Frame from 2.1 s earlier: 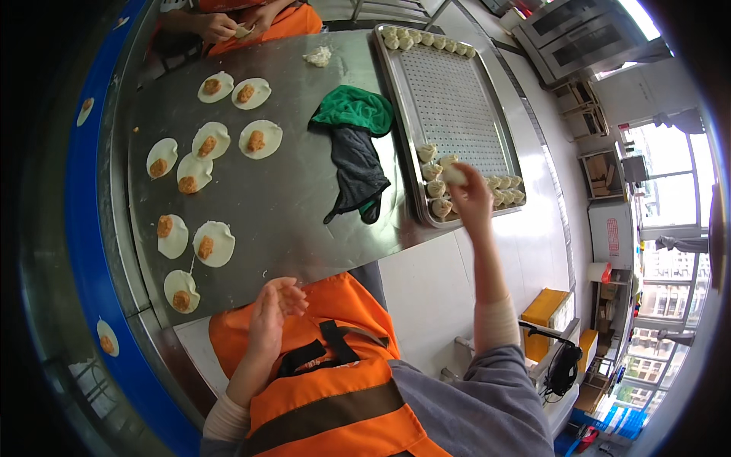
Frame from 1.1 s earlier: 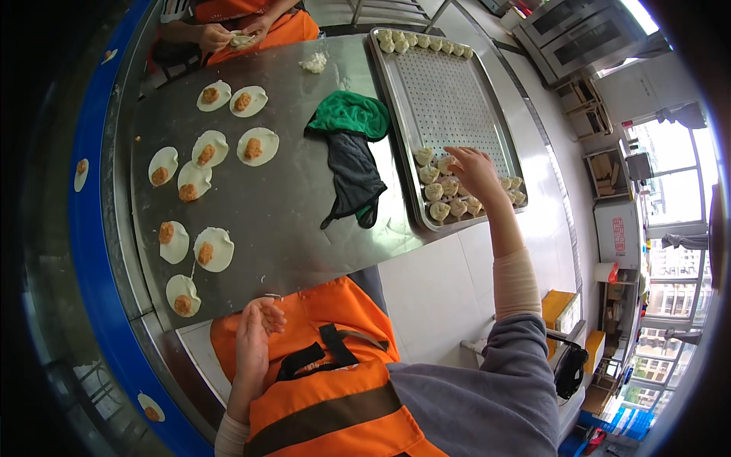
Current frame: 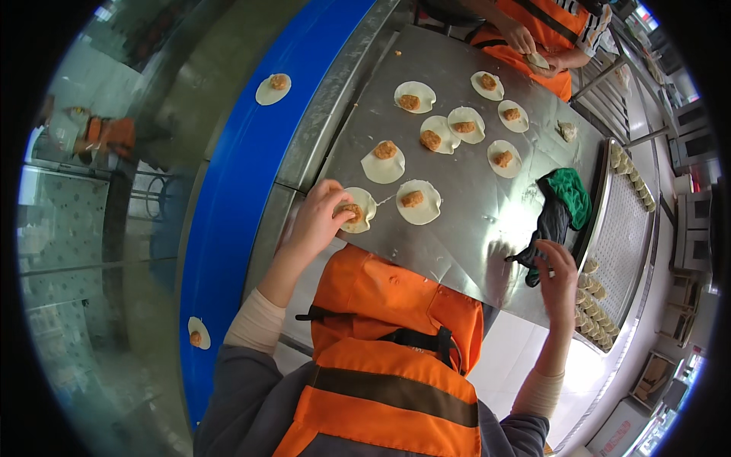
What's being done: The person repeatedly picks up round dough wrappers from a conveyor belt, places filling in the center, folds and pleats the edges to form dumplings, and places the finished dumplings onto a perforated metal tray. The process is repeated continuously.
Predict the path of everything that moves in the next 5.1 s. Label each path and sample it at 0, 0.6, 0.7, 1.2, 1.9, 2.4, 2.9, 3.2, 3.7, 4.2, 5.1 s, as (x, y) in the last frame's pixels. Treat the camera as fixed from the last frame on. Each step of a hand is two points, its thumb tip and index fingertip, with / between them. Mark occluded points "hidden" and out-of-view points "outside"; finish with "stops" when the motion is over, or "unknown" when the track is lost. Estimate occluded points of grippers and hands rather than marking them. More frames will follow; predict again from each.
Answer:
dumpling wrapper with filling: (355, 210) (353, 225) (360, 242) (401, 293) (405, 299) (411, 297) (413, 293) stops
left hand: (351, 213)/(345, 196) (361, 235)/(357, 217) (366, 245)/(371, 230) (408, 291)/(409, 282) (408, 296)/(414, 291) (414, 297)/(421, 285) (416, 296)/(425, 286) (414, 295)/(425, 283) (413, 294)/(426, 282) (416, 293)/(430, 276) (411, 277)/(427, 278)
right hand: (542, 261)/(541, 244) (445, 279)/(443, 265) (427, 280)/(426, 264) (412, 290)/(410, 286) (424, 292)/(427, 287) (423, 293)/(424, 286) (423, 295)/(424, 288) (423, 295)/(425, 290) (426, 294)/(429, 289) stops

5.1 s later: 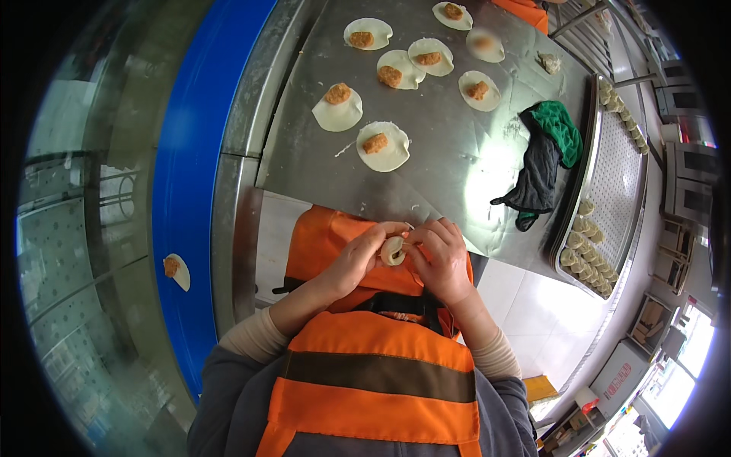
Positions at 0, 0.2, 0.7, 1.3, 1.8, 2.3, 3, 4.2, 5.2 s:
dumpling wrapper with filling: (393, 250) (391, 253) (393, 253) (394, 251) (391, 252) (393, 250) (437, 250) (598, 247) (605, 246)
left hand: (386, 232)/(405, 231) (385, 225)/(401, 241) (391, 226)/(404, 243) (389, 228)/(399, 243) (394, 232)/(401, 240) (398, 231)/(398, 246) (431, 215)/(449, 243) (344, 162)/(347, 146) (383, 156)/(370, 133)
right hand: (409, 247)/(413, 242) (404, 252)/(407, 245) (406, 257)/(406, 251) (405, 256)/(406, 247) (408, 260)/(405, 254) (412, 263)/(406, 254) (478, 253)/(486, 236) (599, 247)/(608, 235) (408, 146)/(408, 136)

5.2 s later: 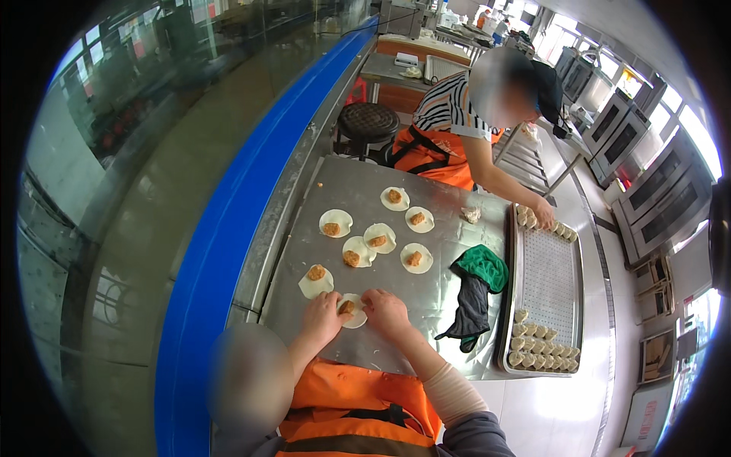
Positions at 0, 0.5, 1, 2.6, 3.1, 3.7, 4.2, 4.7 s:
dumpling wrapper with filling: (352, 310) (360, 332) (370, 358) (375, 372) (375, 371) stops
left hand: (349, 317)/(339, 300) (362, 335)/(355, 321) (373, 360)/(374, 349) (382, 374)/(388, 366) (378, 372)/(386, 362) (378, 372)/(387, 363) (373, 369)/(384, 357) (370, 363)/(382, 354)
right hand: (368, 308)/(367, 301) (375, 326)/(375, 325) (391, 359)/(388, 351) (387, 370)/(386, 361) (391, 368)/(389, 364) (391, 369)/(390, 363) (387, 369)/(385, 361) (382, 369)/(382, 363)

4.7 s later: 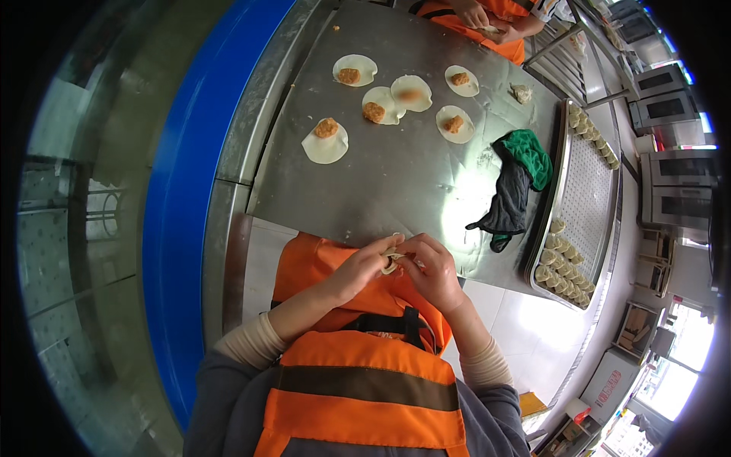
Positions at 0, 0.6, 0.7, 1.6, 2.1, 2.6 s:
left hand: (389, 251)/(403, 239) (386, 236)/(395, 248) (387, 237)/(396, 251) (381, 235)/(392, 248) (389, 241)/(392, 257) (385, 239)/(387, 250)

